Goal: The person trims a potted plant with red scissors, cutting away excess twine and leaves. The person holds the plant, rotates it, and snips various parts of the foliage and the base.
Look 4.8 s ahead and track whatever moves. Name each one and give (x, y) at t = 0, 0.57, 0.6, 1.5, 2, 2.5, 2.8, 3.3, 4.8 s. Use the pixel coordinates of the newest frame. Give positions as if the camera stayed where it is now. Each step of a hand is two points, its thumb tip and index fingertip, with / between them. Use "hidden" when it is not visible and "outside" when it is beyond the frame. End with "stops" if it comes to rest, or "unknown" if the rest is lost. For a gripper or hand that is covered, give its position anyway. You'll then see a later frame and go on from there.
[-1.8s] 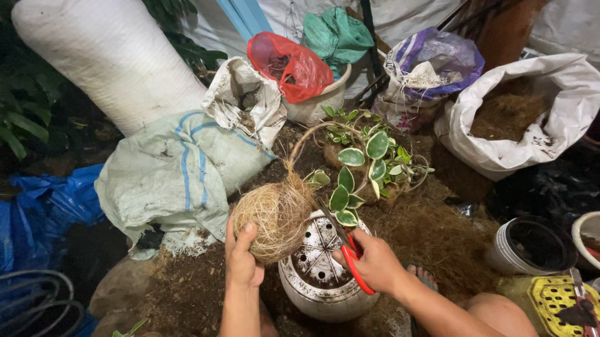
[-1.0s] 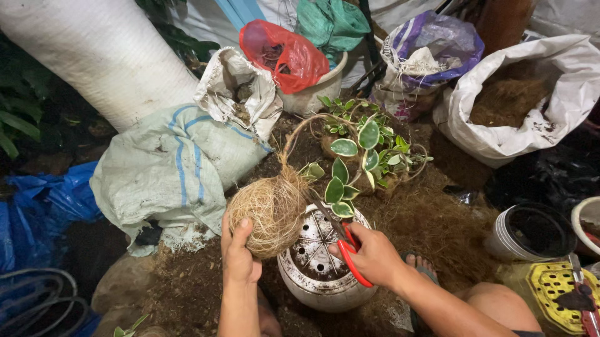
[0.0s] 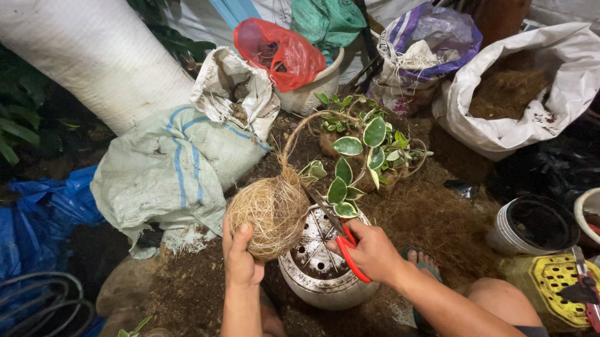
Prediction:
variegated plant in twine-wrapped ball: (272, 213) (269, 214) (269, 214) (270, 214) (272, 214) (272, 214) (266, 212) (262, 210) (255, 211)
left hand: (247, 226)/(242, 199) (244, 226)/(240, 199) (243, 226)/(240, 199) (245, 225)/(240, 199) (252, 226)/(237, 198) (255, 227)/(238, 198) (241, 224)/(235, 200) (242, 229)/(226, 197) (235, 227)/(224, 204)
right hand: (329, 246)/(345, 247) (338, 240)/(344, 241) (340, 239)/(344, 240) (340, 248)/(345, 246) (341, 249)/(347, 249) (336, 247)/(345, 248) (345, 248)/(345, 247) (340, 253)/(346, 261) (335, 244)/(342, 259)

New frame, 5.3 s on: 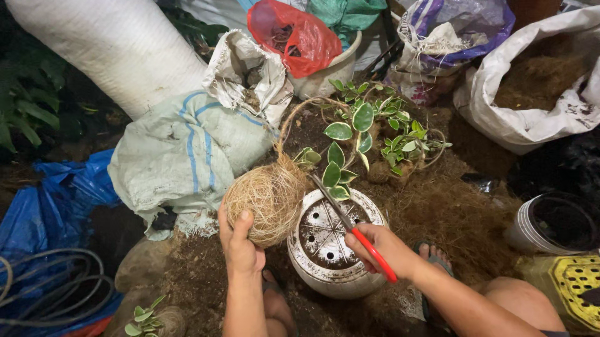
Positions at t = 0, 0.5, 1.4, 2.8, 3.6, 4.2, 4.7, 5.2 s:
variegated plant in twine-wrapped ball: (267, 200) (270, 201) (269, 201) (269, 205) (275, 211) stops
left hand: (247, 212)/(234, 190) (250, 214)/(234, 189) (252, 214)/(231, 188) (244, 217)/(235, 190) (251, 212)/(249, 196) (248, 213)/(242, 194) stops
right hand: (347, 236)/(357, 250) (347, 238)/(355, 248) (335, 242)/(351, 241) (346, 249)/(344, 245) (343, 244)/(353, 248) (348, 238)/(355, 246) (341, 248)/(353, 254) (346, 245)/(353, 253)

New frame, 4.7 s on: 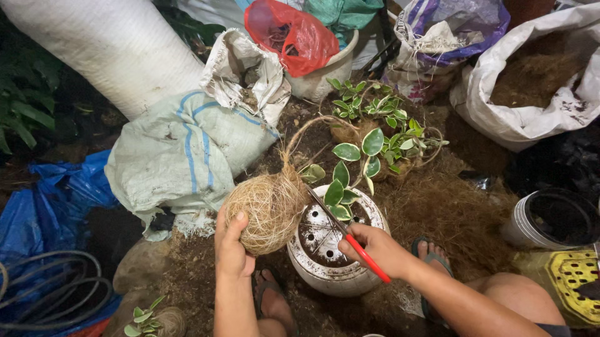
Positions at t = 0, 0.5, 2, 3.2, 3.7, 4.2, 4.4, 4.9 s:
variegated plant in twine-wrapped ball: (268, 209) (270, 207) (274, 210) (281, 206) (282, 206) (273, 201) (270, 199) (297, 278)
red-handled scissors: (346, 234) (351, 231) (349, 232) (340, 226) (341, 229) (357, 227) (379, 233) (356, 282)
left hand: (242, 213)/(239, 191) (247, 215)/(237, 191) (251, 211)/(245, 195) (261, 210)/(251, 196) (264, 213)/(244, 196) (266, 219)/(229, 189) (261, 225)/(225, 189) (292, 327)/(245, 281)
right hand: (339, 245)/(351, 250) (344, 241)/(351, 249) (334, 239)/(359, 241) (328, 233)/(351, 229) (329, 237)/(352, 244) (350, 235)/(347, 240) (366, 233)/(363, 226) (324, 296)/(323, 273)

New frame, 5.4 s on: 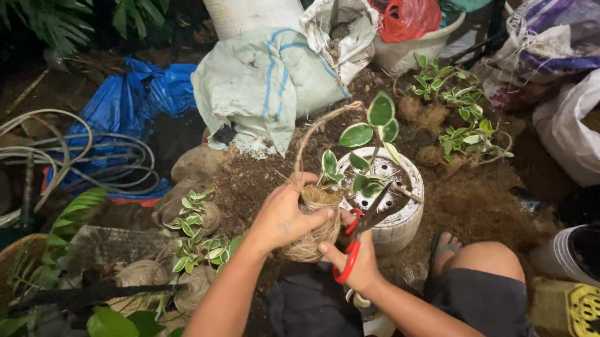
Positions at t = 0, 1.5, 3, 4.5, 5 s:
variegated plant in twine-wrapped ball: (317, 208) (325, 206) (311, 221) (319, 221) (316, 217)
red-handled scissors: (360, 229) (359, 230) (355, 290) (321, 291) (356, 265)
left hand: (331, 211)/(314, 176) (328, 209)/(311, 185) (287, 203)/(287, 200) (283, 208)/(284, 209) (286, 206)/(285, 200)
right hand: (325, 246)/(345, 215) (328, 227)/(346, 206) (341, 310)/(340, 289) (339, 287)/(318, 333) (335, 265)/(355, 243)

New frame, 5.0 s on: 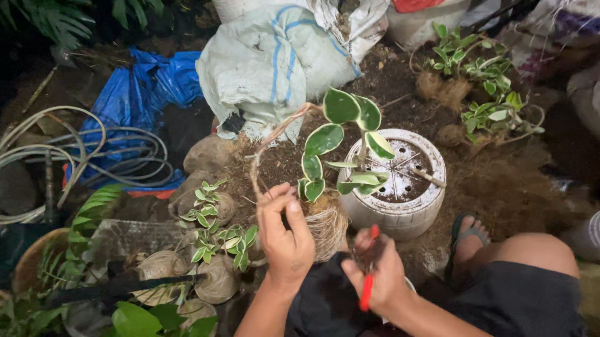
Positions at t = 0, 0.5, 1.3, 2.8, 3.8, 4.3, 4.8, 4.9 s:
variegated plant in twine-wrapped ball: (324, 215) (329, 209) (320, 212) (327, 216) (303, 216) (303, 214) (302, 214) (305, 207)
red-handled scissors: (369, 262) (368, 232) (361, 241) (352, 243) (345, 248) (342, 248) (351, 228) (349, 225)
left hand: (293, 205)/(291, 198) (318, 218)/(306, 219) (314, 225)/(306, 194) (314, 221)/(312, 213) (315, 218)/(298, 198) (306, 223)/(303, 217) (294, 244)/(290, 241) (308, 228)/(300, 212)
right hand: (347, 263)/(367, 239) (333, 240)/(349, 212) (327, 250)/(340, 219) (320, 252)/(344, 223) (316, 256)/(341, 224) (315, 257)/(340, 231) (321, 241)/(344, 213) (324, 235)/(345, 204)

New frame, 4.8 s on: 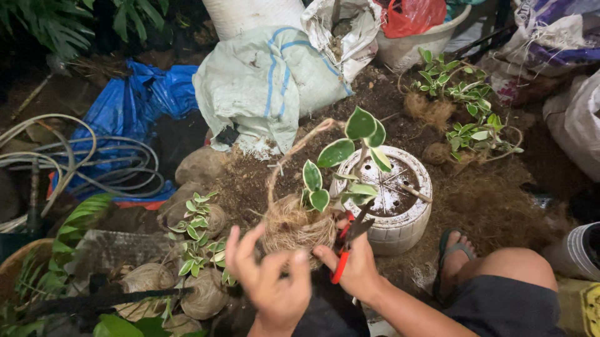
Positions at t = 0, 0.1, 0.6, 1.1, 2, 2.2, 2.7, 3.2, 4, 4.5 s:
variegated plant in twine-wrapped ball: (300, 223) (303, 216) (316, 214) (312, 221) (317, 228) (317, 228) (314, 229) stops
red-handled scissors: (348, 238) (346, 235) (345, 237) (341, 244) (347, 309) (338, 308) (333, 300) (328, 300) stops
left hand: (295, 251)/(291, 248) (309, 237)/(302, 220) (306, 210)/(302, 199) (293, 220)/(279, 195) (282, 223)/(282, 203) (285, 225)/(285, 211) (284, 228)/(281, 220) (281, 229)/(278, 226) stops
right hand: (318, 250)/(341, 223) (322, 244)/(343, 214) (317, 247)/(338, 221) (314, 251)/(337, 227) (364, 322)/outside (357, 317)/outside (349, 307)/outside (345, 300)/outside (343, 296)/outside (338, 301)/outside

